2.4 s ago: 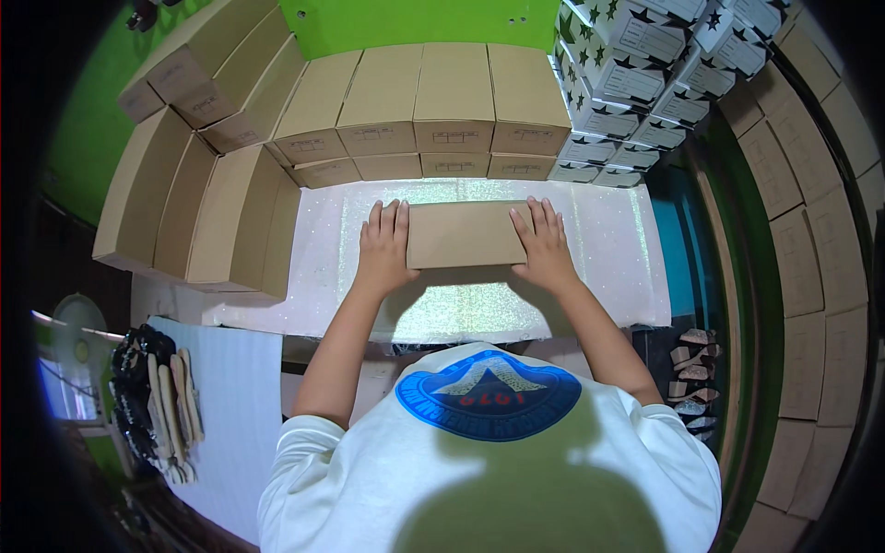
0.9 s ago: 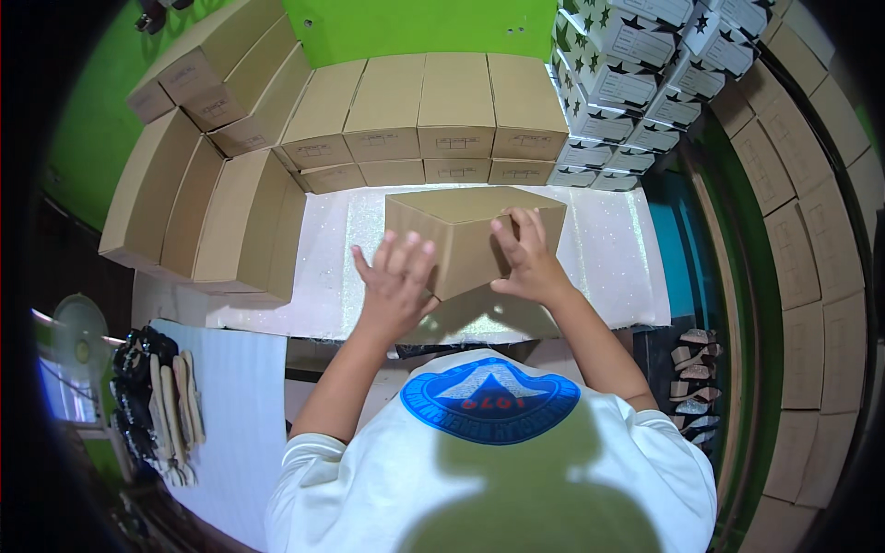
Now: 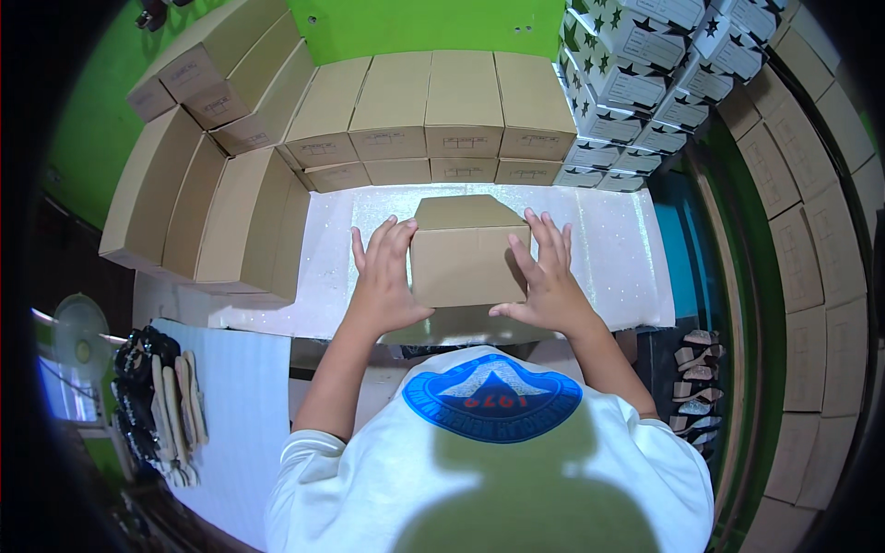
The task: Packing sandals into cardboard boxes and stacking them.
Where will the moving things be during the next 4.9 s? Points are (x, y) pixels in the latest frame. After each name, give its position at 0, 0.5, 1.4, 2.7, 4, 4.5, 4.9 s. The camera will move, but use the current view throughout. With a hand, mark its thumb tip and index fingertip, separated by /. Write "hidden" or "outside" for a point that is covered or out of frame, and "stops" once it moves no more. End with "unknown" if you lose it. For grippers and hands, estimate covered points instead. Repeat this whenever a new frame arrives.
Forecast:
brown cardboard shoe box: (469, 253) (482, 253) (460, 250) (442, 231) hidden hidden hidden
left hand: (430, 301)/(416, 225) (446, 310)/(425, 224) (402, 271)/(379, 221) (352, 221)/(338, 189) unknown
right hand: (493, 317)/(518, 234) (512, 310)/(490, 257) (533, 300)/(538, 259) (501, 286)/(469, 230) unknown

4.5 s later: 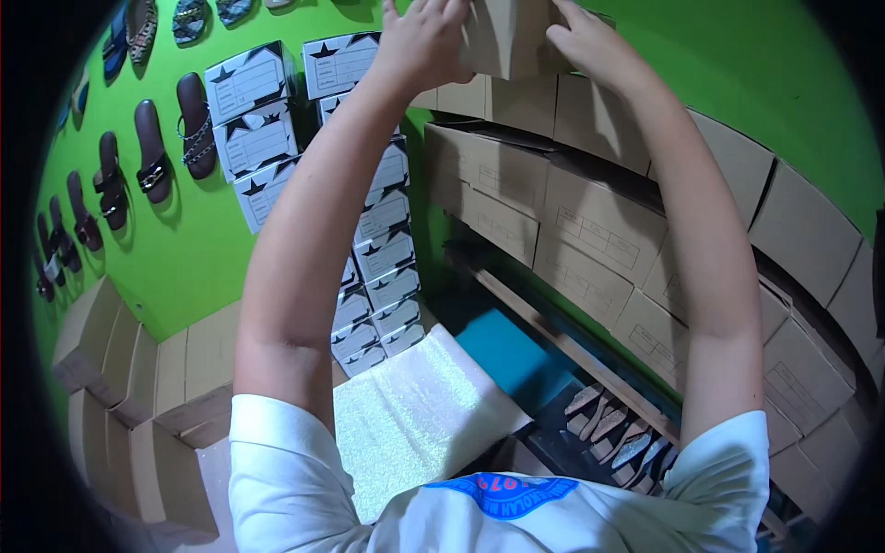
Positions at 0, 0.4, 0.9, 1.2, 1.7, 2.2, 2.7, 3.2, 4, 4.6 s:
brown cardboard shoe box: (509, 35) (511, 29) (522, 36) (528, 36) (529, 39) (532, 38) (523, 40) (523, 40) hidden hidden
left hand: (473, 61)/outside (498, 68)/(472, 2) (506, 88)/(471, 51) (512, 90)/(477, 55) (512, 75)/(479, 56) (512, 92)/(484, 67) (480, 270)/(469, 206) (361, 422)/(336, 397) (233, 499)/(229, 487) (228, 541)/(226, 532)
right hand: (540, 30)/outside (520, 44)/outside (538, 47)/(580, 11) (545, 49)/(584, 12) (551, 50)/(593, 16) (550, 56)/(582, 23) (482, 132)/(507, 86) (389, 392)/(382, 367) (308, 488)/(311, 471) (276, 523)/(273, 504)

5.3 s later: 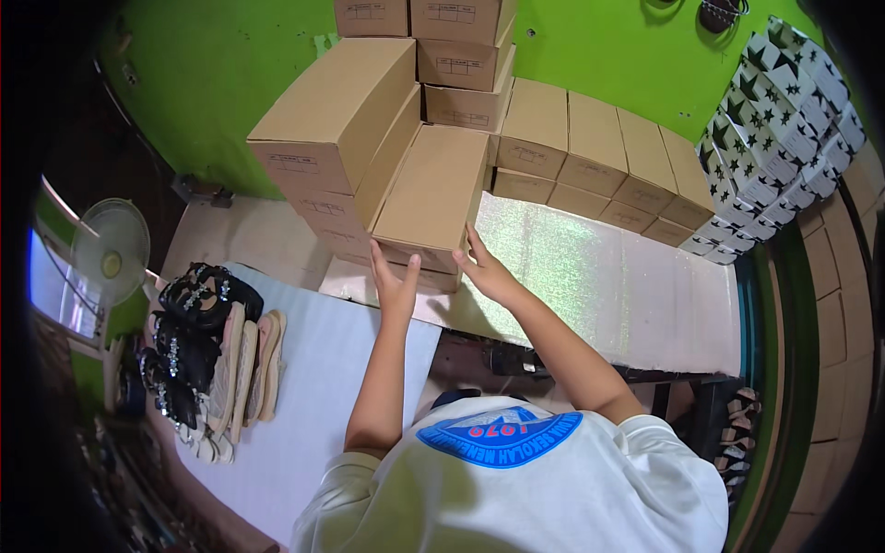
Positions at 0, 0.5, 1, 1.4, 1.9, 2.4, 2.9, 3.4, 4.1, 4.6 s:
brown cardboard shoe box: (431, 194) (501, 210) (610, 252) (642, 268) (661, 286) (684, 285) (672, 278) (658, 278) (669, 277) (663, 282)
left hand: (417, 255)/(372, 238) (465, 274)/(451, 252) (559, 313)/(545, 292) (596, 332)/(588, 327) (562, 261)/(544, 237) (559, 308)/(539, 286) (597, 305)/(596, 274) (574, 297)/(565, 262) (557, 274)/(546, 250) (555, 273)/(540, 249)
right hand: (453, 251)/(472, 224) (535, 264)/(540, 246) (610, 307)/(615, 292) (638, 303)/(661, 288) (638, 296)/(660, 276) (651, 313)/(651, 304) (601, 304)/(607, 279) (635, 305)/(654, 285) (657, 302)/(668, 282) (651, 308)/(670, 281)

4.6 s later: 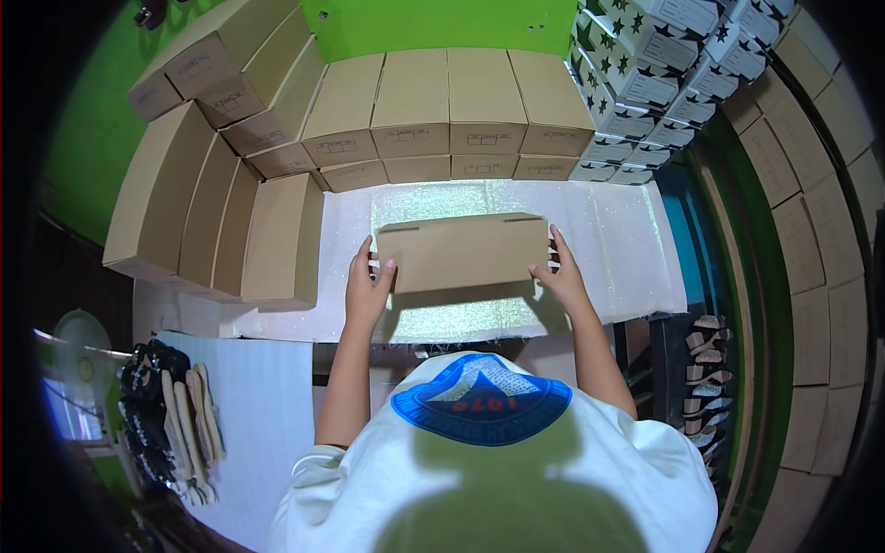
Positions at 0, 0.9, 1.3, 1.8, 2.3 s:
left hand: (390, 263)/(373, 241) (386, 251)/(369, 231) (412, 259)/(391, 223) (398, 257)/(391, 226) (382, 251)/(375, 226)
right hand: (531, 266)/(553, 226) (536, 254)/(544, 227) (503, 259)/(516, 223) (513, 241)/(508, 220) (535, 238)/(534, 214)

